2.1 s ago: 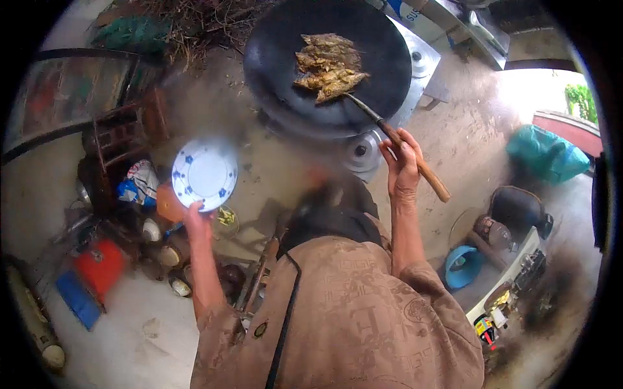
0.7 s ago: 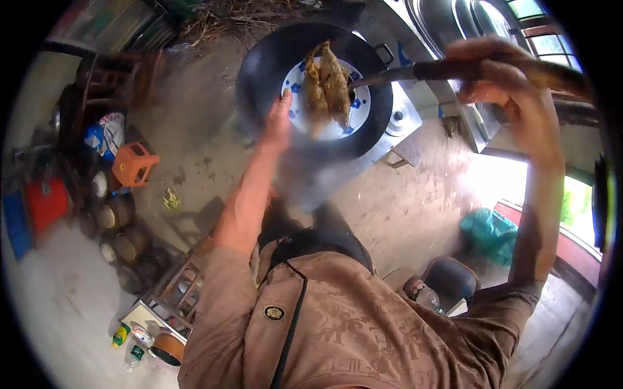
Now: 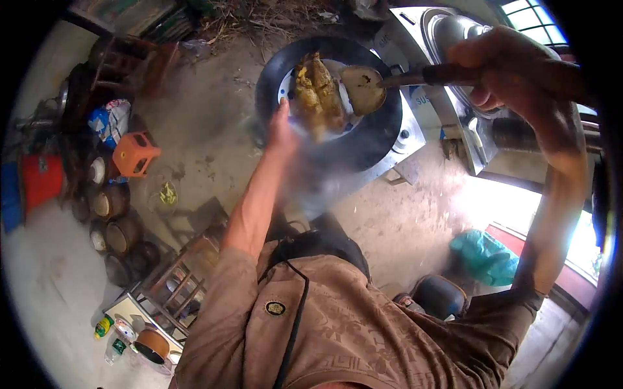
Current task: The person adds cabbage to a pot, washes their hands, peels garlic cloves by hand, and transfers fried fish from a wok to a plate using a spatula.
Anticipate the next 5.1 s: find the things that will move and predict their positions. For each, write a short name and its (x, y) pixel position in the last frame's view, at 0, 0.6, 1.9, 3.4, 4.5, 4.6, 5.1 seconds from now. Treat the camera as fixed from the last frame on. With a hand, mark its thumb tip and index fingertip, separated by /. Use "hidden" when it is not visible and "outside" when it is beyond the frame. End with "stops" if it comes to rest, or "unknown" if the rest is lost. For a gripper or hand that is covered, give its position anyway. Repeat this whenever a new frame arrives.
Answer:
white plate with blue flowers: (319, 99) (276, 120) (292, 172) (326, 118) (316, 113) (315, 112) (323, 112)
metal spatula with wooden handle: (428, 75) (415, 70) (360, 58) (415, 33) (463, 94) (458, 98) (439, 106)
golden fried fish portion: (317, 95) (270, 119) (289, 176) (314, 130) (302, 128) (301, 127) (309, 129)
golden fried fish portion: (344, 104) (344, 104) (318, 103) (362, 117) (331, 110) (331, 110) (330, 98)
left hand: (283, 99)/(297, 95) (240, 131)/(245, 127) (272, 197)/(269, 189) (297, 140)/(303, 130) (288, 137)/(289, 127) (289, 138)/(289, 128) (295, 133)/(296, 123)
right hand: (494, 78)/(474, 70) (426, 73)/(419, 64) (373, 43)/(367, 44) (464, 11)/outside (533, 101)/(512, 88) (524, 104)/(505, 93) (489, 99)/(477, 88)

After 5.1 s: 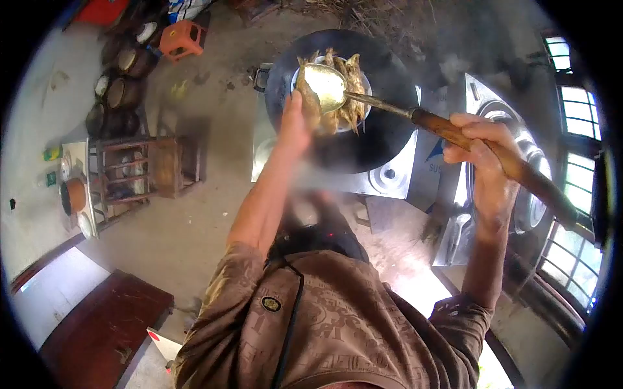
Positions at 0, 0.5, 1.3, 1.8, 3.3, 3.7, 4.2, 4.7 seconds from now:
white plate with blue flowers: (331, 94) (331, 97) (333, 96) (320, 93) (260, 132) (267, 113) (335, 91) (349, 101)
metal spatula with wooden handle: (416, 116) (432, 129) (453, 146) (439, 120) (389, 83) (416, 86) (471, 64) (427, 39)
golden fried fish portion: (310, 99) (311, 96) (325, 88) (311, 93) (250, 132) (258, 112) (322, 90) (340, 100)
golden fried fish portion: (350, 94) (352, 97) (350, 109) (338, 98) (276, 121) (286, 102) (328, 101) (370, 103)
golden fried fish portion: hidden hidden hidden hidden (319, 117) (324, 98) (349, 77) (358, 85)
left hand: (295, 92)/(305, 88) (297, 91)/(308, 91) (299, 86)/(309, 86) (282, 95)/(296, 90) (226, 141)/(235, 132) (233, 116)/(242, 109) (301, 79)/(304, 82) (317, 88)/(320, 87)
right hand: (476, 142)/(469, 126) (482, 154)/(472, 144) (492, 182)/(489, 170) (497, 203)/(494, 172) (412, 70)/(408, 68) (447, 83)/(439, 79) (517, 67)/(509, 54) (466, 5)/(452, 14)

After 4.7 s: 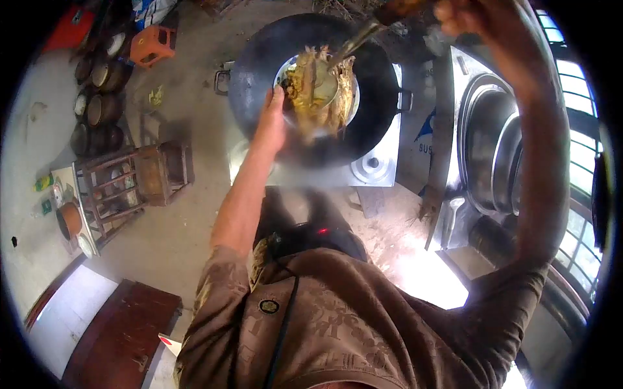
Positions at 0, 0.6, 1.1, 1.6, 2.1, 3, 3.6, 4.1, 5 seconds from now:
white plate with blue flowers: (316, 94) (312, 101) (281, 102) (217, 147) (215, 151) (211, 158) (206, 157) (240, 124) (267, 109)
metal spatula with wooden handle: (380, 19) (314, 34) (453, 41) (344, 63) (375, 115) (367, 117) (350, 107) (424, 71) (350, 122)
golden fried fish portion: (306, 95) (296, 103) (271, 102) (208, 149) (206, 153) (202, 158) (199, 159) (230, 122) (257, 114)
golden fried fish portion: (340, 94) (334, 114) (303, 92) (236, 136) (234, 140) (231, 149) (225, 145) (259, 110) (289, 109)
golden fried fish portion: (310, 86) (304, 87) (278, 92) (217, 143) (215, 147) (212, 153) (208, 150) (237, 114) (266, 106)
left hand: (277, 86)/(283, 82) (271, 97)/(283, 90) (238, 108)/(253, 103) (178, 168)/(190, 153) unknown
right hand: outside outside (466, 48)/(453, 29) (357, 56)/(349, 48) (396, 91)/(395, 94) (392, 107)/(387, 107) (381, 116)/(375, 109) (481, 89)/(464, 74) (517, 258)/(505, 174)

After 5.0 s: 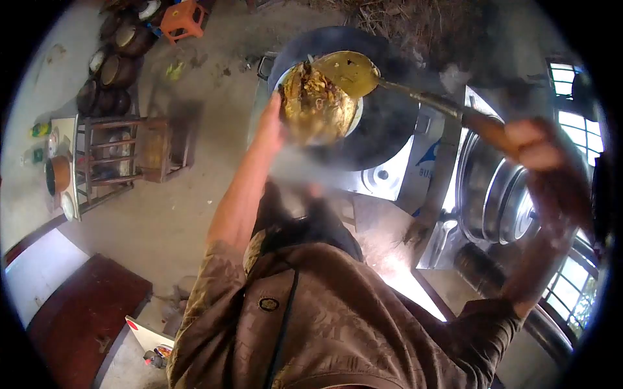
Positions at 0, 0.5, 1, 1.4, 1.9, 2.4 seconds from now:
white plate with blue flowers: (318, 102) (286, 108) (239, 132) (241, 134) (238, 135) (246, 129)
metal spatula with wooden handle: (461, 115) (451, 108) (394, 126) (382, 134) (406, 135) (418, 121)
golden fried fish portion: (308, 104) (278, 106) (232, 129) (234, 133) (231, 133) (239, 127)
golden fried fish portion: (338, 107) (309, 104) (261, 127) (263, 132) (261, 133) (269, 125)
golden fried fish portion: (317, 99) (288, 102) (242, 126) (244, 130) (241, 130) (250, 124)
left hand: (275, 91)/(291, 94) (242, 111)/(257, 102) (199, 140)/(214, 129) (203, 141)/(216, 132) (198, 138)/(214, 128) (207, 133)/(223, 127)
right hand: (536, 185)/(527, 146) (494, 128)/(481, 116) (423, 115)/(412, 119) (412, 129)/(401, 130) (424, 124)/(420, 125) (430, 123)/(428, 120)

